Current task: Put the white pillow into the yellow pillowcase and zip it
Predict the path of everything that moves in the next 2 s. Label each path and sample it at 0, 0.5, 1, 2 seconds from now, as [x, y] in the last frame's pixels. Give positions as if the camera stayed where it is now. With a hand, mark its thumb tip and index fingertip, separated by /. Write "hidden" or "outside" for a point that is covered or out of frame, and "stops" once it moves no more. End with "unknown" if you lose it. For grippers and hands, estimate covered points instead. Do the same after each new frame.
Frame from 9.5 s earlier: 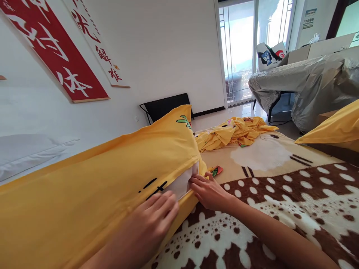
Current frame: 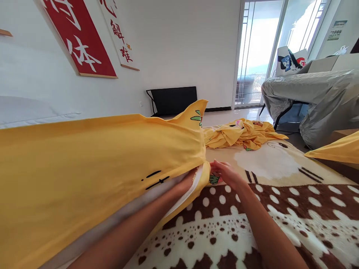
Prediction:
yellow pillowcase: [104, 164] [127, 198] [155, 172] [184, 168]
white pillow: [132, 209] [169, 153] [181, 138] [177, 143]
right hand: [214, 161]/[212, 165] [206, 166]/[208, 173] [157, 249]/[158, 252] [218, 164]/[219, 171]

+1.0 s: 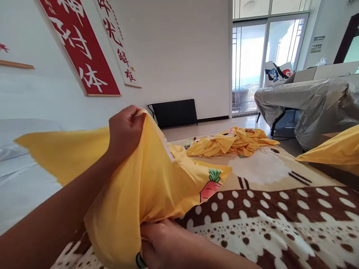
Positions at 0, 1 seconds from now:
yellow pillowcase: [143, 179] [176, 178]
left hand: [142, 113]/[144, 119] [157, 201]/[159, 197]
right hand: [142, 252]/[143, 254] [209, 172]/[211, 179]

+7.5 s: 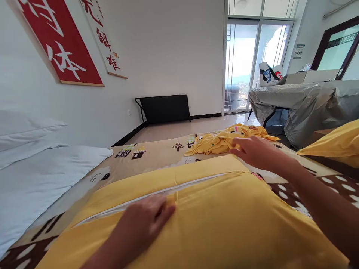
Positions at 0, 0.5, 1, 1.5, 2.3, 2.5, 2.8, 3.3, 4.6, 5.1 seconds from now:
yellow pillowcase: [188, 217] [178, 184] [173, 182] [171, 182] [180, 183] [182, 179] [179, 176] [176, 175] [178, 178] [178, 179]
white pillow: [154, 197] [175, 196] [179, 195] [164, 198] [164, 202] [167, 197] [162, 198] [160, 199] [161, 200] [159, 203]
left hand: [182, 201]/[176, 212] [255, 217]/[242, 213] [245, 197]/[235, 206] [242, 200]/[239, 171] [240, 181]/[230, 188] [241, 175]/[232, 184] [236, 172]/[231, 173] [237, 171]/[235, 172] [238, 170]/[240, 169] [238, 169]/[240, 164]
right hand: [234, 151]/[238, 152] [208, 170]/[209, 167] [223, 169]/[220, 173] [235, 163]/[228, 161] [237, 159]/[225, 157] [239, 155]/[233, 155] [236, 158]/[228, 152] [230, 160]/[223, 150] [233, 162]/[225, 158] [237, 161]/[232, 162]

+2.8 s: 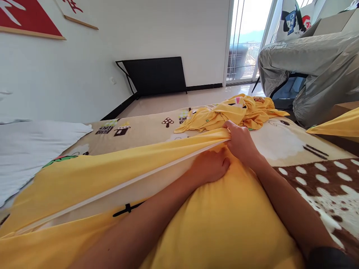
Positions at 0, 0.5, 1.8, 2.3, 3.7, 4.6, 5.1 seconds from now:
white pillow: [123, 196] [120, 197] [123, 197] [124, 197] [123, 198] [118, 202] [120, 200]
left hand: [228, 159]/[223, 157] [229, 157]/[227, 157] [231, 156]/[234, 153] [232, 155]/[235, 147] [226, 151]/[230, 144] [222, 141]/[226, 135] [220, 149]/[228, 141]
right hand: [230, 140]/[221, 132] [222, 143]/[213, 130] [226, 146]/[216, 141] [231, 144]/[225, 145] [227, 147]/[221, 141] [231, 143]/[223, 138] [231, 143]/[220, 137]

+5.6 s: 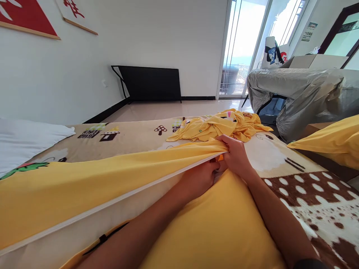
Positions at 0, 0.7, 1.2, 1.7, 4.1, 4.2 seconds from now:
yellow pillowcase: [143, 173] [141, 173] [140, 174] [142, 175] [127, 240] [120, 240]
white pillow: [104, 218] [100, 217] [97, 217] [101, 216] [102, 218] [96, 224]
left hand: [220, 172]/[225, 177] [216, 168]/[221, 163] [218, 166]/[223, 154] [216, 164]/[222, 157] [222, 165]/[225, 169] [225, 169]/[229, 171]

